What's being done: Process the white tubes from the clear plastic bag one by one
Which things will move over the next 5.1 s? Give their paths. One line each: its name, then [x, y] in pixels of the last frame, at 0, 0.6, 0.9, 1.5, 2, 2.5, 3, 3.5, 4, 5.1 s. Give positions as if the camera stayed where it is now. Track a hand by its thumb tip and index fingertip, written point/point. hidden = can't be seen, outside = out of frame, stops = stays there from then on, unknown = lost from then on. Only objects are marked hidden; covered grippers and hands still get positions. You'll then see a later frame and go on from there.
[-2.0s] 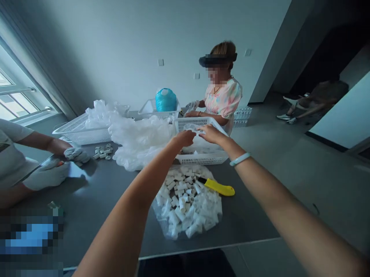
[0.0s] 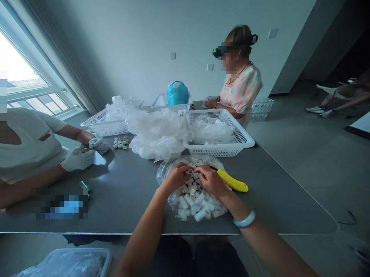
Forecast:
small white tube: hidden hidden hidden hidden [180, 161] [184, 161] [190, 167] [189, 165] [190, 169] [195, 165]
left hand: [188, 173]/[194, 168] [189, 174]/[193, 167] [190, 172]/[193, 167] [192, 173]/[196, 168] [182, 165]/[188, 159] [185, 161]/[184, 158] [192, 169]/[191, 167] [192, 169]/[188, 163] [193, 175]/[191, 169] [181, 160]/[182, 167]
right hand: [200, 173]/[192, 173] [202, 173]/[194, 175] [204, 174]/[195, 178] [197, 176]/[192, 184] [199, 168]/[194, 171] [201, 176]/[193, 180] [198, 179]/[189, 186] [199, 169]/[198, 164] [196, 173]/[192, 169] [197, 170]/[197, 170]

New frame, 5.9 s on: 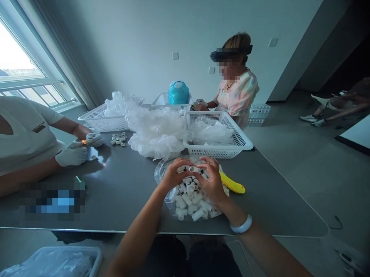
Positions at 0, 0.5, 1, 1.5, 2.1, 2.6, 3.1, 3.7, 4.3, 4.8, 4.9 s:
yellow utility knife: [231, 184] [231, 184] [231, 184] [231, 184] [231, 184] [229, 169] [226, 155] [229, 181] [231, 184] stops
right hand: [195, 172]/[196, 169] [199, 169]/[193, 167] [197, 170]/[192, 170] [199, 170]/[192, 168] [208, 165]/[207, 166] [210, 174]/[209, 169] [222, 158]/[217, 154] [201, 170]/[197, 171] [195, 171]/[202, 176] stops

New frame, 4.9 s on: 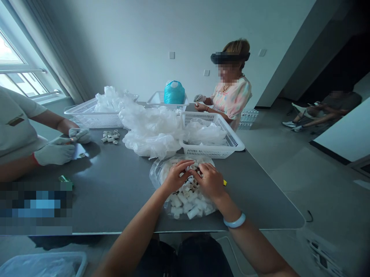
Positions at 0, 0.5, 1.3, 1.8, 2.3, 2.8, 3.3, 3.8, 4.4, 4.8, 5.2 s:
yellow utility knife: [225, 182] [225, 182] [225, 181] [228, 179] [225, 175] [235, 172] [233, 175] stops

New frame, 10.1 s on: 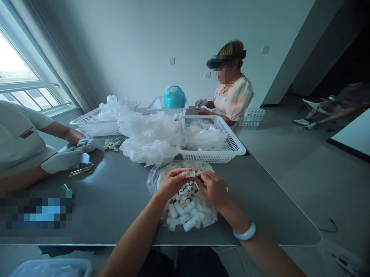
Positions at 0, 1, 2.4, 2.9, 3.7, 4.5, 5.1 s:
left hand: [187, 174]/[191, 171] [190, 178]/[193, 171] [193, 175]/[196, 171] [193, 180]/[196, 172] [192, 175]/[195, 168] stops

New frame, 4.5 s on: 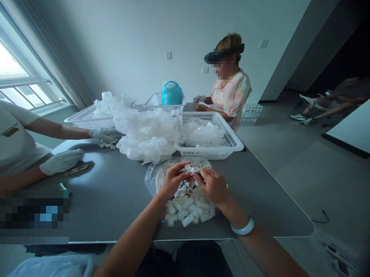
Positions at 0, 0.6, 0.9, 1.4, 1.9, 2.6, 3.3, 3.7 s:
yellow utility knife: [227, 186] [228, 186] [229, 185] [229, 185] [233, 188] [220, 182] stops
left hand: [190, 172]/[191, 163] [189, 172]/[189, 168] [191, 173]/[193, 169] [188, 169]/[191, 169] [183, 168]/[186, 167] [192, 192]/[196, 190] [185, 173]/[186, 174] [180, 179]/[175, 174]
right hand: [195, 173]/[199, 180] [193, 176]/[199, 179] [194, 174]/[199, 179] [198, 169]/[202, 176] [206, 168]/[196, 165] [195, 200]/[193, 212] [185, 185]/[179, 183] [187, 179]/[181, 178]

